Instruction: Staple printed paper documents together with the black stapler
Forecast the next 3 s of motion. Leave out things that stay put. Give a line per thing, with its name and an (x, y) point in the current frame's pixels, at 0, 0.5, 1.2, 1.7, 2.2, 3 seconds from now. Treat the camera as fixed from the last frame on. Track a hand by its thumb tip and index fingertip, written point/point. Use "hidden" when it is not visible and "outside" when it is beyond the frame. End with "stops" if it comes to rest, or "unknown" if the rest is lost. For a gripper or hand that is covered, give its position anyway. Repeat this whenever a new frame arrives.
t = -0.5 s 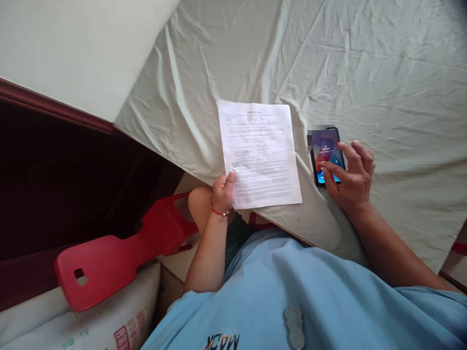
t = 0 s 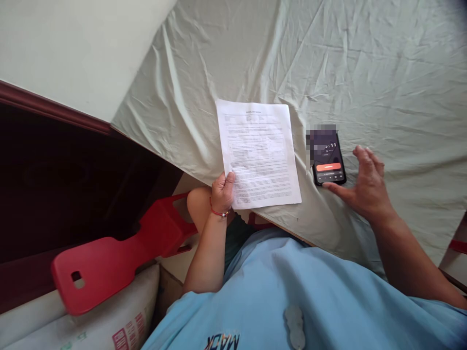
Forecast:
stack of printed paper documents: hidden hidden (254, 158) (239, 157) (253, 146) (254, 147)
black smartphone: (328, 157) (328, 146) (330, 140) stops
right hand: (327, 180)/(354, 146) (322, 174)/(350, 140) (270, 160)/(268, 138) (273, 148)/(275, 138) (285, 140)/(289, 154) (284, 143)/(289, 148)

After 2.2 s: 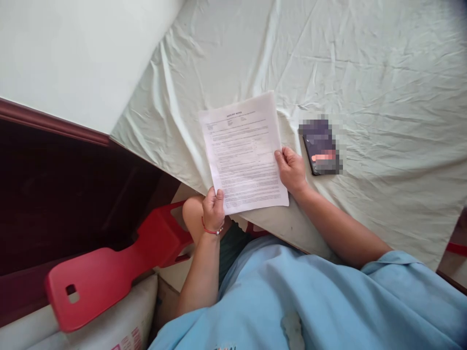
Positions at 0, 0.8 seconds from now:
left hand: (220, 190)/(225, 187) (221, 191)/(223, 199)

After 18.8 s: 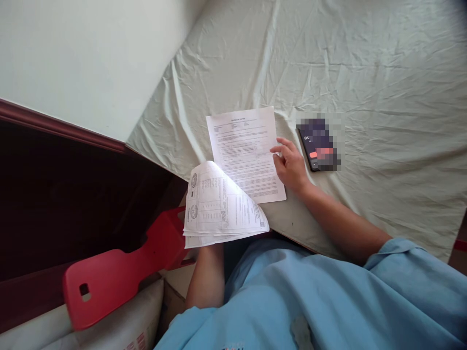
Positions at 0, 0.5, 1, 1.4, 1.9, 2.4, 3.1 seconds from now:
stack of printed paper documents: (239, 173) (237, 175) (240, 165) (243, 161) (255, 164) (253, 174) (264, 210)
right hand: (275, 156)/(270, 154) (233, 240)/(206, 234) (255, 166)/(258, 165) (269, 164)/(277, 140) (268, 158)/(267, 155) (265, 164)/(262, 165) (262, 153)/(253, 139)

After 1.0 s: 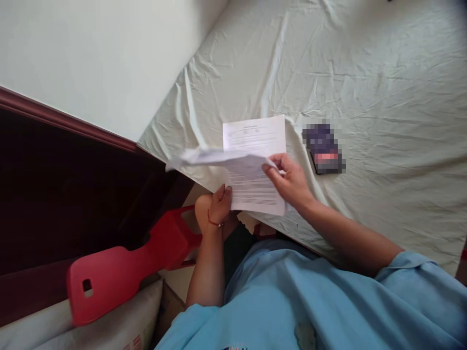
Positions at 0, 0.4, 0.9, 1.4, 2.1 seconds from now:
stack of printed paper documents: (248, 165) (250, 162) (263, 165) (260, 175) (270, 209)
left hand: (232, 185)/(234, 189) (228, 187)/(231, 185) (220, 183)/(230, 184) (239, 172)/(242, 167) (249, 192)/(258, 192)
right hand: (264, 165)/(266, 165) (275, 166)/(284, 143) (276, 159)/(274, 157) (272, 165)/(269, 166) (271, 153)/(262, 140)

